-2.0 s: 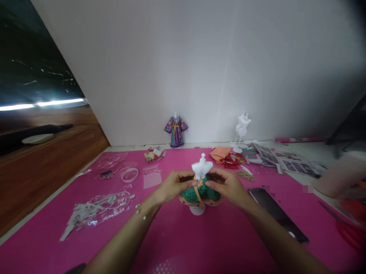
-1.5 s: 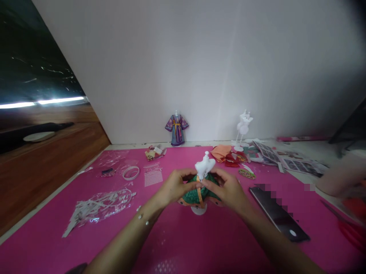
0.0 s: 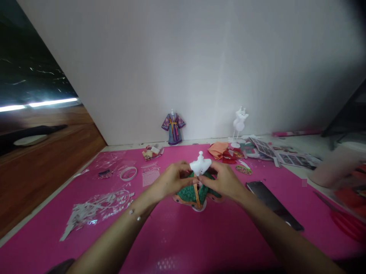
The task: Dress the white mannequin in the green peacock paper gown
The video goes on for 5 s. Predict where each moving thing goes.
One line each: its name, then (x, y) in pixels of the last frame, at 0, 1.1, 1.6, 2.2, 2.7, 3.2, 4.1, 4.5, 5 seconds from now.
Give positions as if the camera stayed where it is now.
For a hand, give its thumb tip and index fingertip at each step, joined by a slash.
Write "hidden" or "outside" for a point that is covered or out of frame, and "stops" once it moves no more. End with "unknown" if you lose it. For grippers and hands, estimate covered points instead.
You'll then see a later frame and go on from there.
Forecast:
white plastic mannequin: (200, 167) (200, 165) (200, 165) (200, 165) (198, 164) (195, 164) (192, 163) (189, 164) (188, 164)
green peacock paper gown: (197, 193) (197, 198) (198, 196) (198, 194) (197, 194) (200, 186) (196, 191) (192, 189) (196, 187)
left hand: (200, 182)/(201, 176) (192, 180)/(193, 183) (195, 183)/(199, 184) (199, 182)/(194, 170) (197, 179)/(203, 166) (195, 179)/(197, 170) (196, 177)/(195, 173) (193, 178)/(194, 175) (193, 177)/(193, 175)
right hand: (200, 177)/(198, 171) (200, 177)/(198, 171) (199, 178)/(197, 170) (198, 177)/(195, 168) (198, 176)/(198, 166) (217, 185)/(213, 173) unknown

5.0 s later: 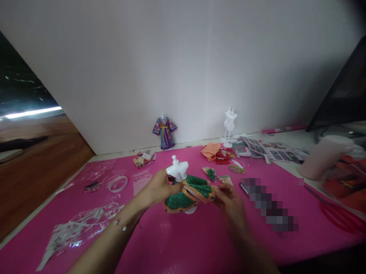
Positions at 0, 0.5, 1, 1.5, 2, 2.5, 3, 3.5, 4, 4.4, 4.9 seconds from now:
white plastic mannequin: (178, 170) (180, 170) (184, 172) (188, 174) (189, 175) (189, 178) (186, 188) (181, 201) (178, 199) (182, 198) (174, 200)
green peacock paper gown: (188, 194) (188, 195) (181, 205) (184, 208) (185, 213) (193, 218) (193, 221) (186, 231) stops
left hand: (184, 184)/(183, 181) (186, 182)/(185, 180) (190, 185)/(187, 181) (190, 190)/(191, 188) (188, 192)/(187, 185) (188, 193)/(189, 185) (185, 209)/(189, 193) (179, 215)/(184, 200) (178, 216)/(184, 203) (179, 213)/(184, 204) (169, 215)/(181, 197)
right hand: (215, 188)/(220, 189) (215, 184)/(220, 185) (199, 196)/(191, 182) (191, 197)/(191, 181) (193, 194)/(194, 187) (197, 192)/(195, 193) (195, 199)/(196, 200) (194, 205)/(191, 206) (195, 210)/(195, 213) (195, 200)/(190, 200) (191, 207)/(190, 209)

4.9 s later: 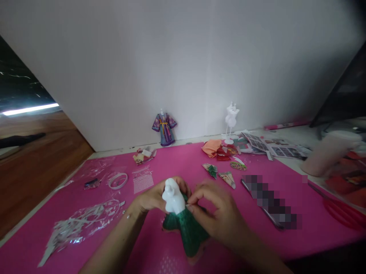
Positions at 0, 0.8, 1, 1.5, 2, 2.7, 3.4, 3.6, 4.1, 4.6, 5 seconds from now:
white plastic mannequin: (174, 198) (180, 179) (184, 172) (182, 173) (184, 175) (183, 177) (168, 168) (166, 169) (168, 172) (172, 174) (175, 173)
green peacock paper gown: (188, 228) (187, 217) (188, 212) (186, 215) (190, 217) (189, 216) (180, 203) (178, 202) (188, 203) (187, 204) (185, 205)
left hand: (170, 213)/(182, 194) (181, 193)/(177, 182) (181, 188)/(178, 182) (186, 188)/(179, 187) (187, 190)/(186, 187) (187, 190)/(187, 182) (177, 182)/(175, 178) (175, 183)/(173, 178) (176, 185)/(176, 181) (179, 187)/(180, 182) (180, 184)/(180, 179)
right hand: (192, 204)/(191, 207) (193, 193)/(186, 194) (194, 190)/(187, 189) (191, 191)/(185, 193) (191, 191)/(192, 194) (192, 193)/(193, 193) (193, 218)/(189, 215) (188, 207)/(186, 206) (215, 194)/(210, 193) (219, 195)/(221, 190) (204, 210)/(191, 213)

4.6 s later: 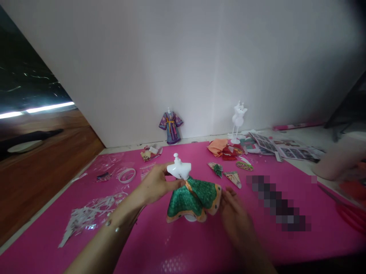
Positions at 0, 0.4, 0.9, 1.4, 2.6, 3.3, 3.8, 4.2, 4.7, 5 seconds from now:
white plastic mannequin: (179, 170) (182, 169) (181, 168) (183, 168) (193, 164) (205, 163) stops
green peacock paper gown: (193, 199) (191, 200) (194, 197) (191, 197) (193, 201) (200, 195) (203, 192) (203, 191) (204, 194) (203, 196)
left hand: (186, 183)/(187, 178) (187, 179)/(187, 175) (185, 179)/(184, 173) (187, 177)/(184, 173) (197, 179)/(194, 175) (181, 173)/(182, 178) (186, 192)/(184, 186) (182, 187)/(182, 186) (197, 184)/(195, 177) (202, 183)/(198, 174)
right hand: (225, 193)/(226, 188) (209, 206)/(196, 209) (214, 208)/(217, 206) (210, 205)/(214, 202) (193, 189)/(196, 177) (203, 175)/(201, 173) (206, 174)/(202, 170) (206, 175)/(202, 171) (206, 175)/(202, 171) (205, 179)/(201, 171)

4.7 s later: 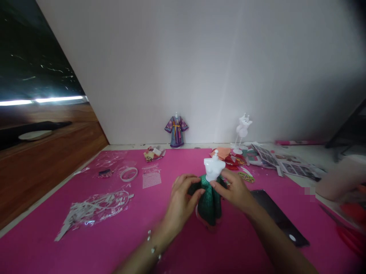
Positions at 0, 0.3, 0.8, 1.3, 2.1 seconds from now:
left hand: (202, 189)/(201, 182) (207, 188)/(204, 179) (203, 177)/(203, 179) unknown
right hand: (212, 181)/(208, 177) (211, 184)/(207, 177) (211, 189)/(208, 171) (209, 188)/(211, 179) (216, 189)/(215, 183)

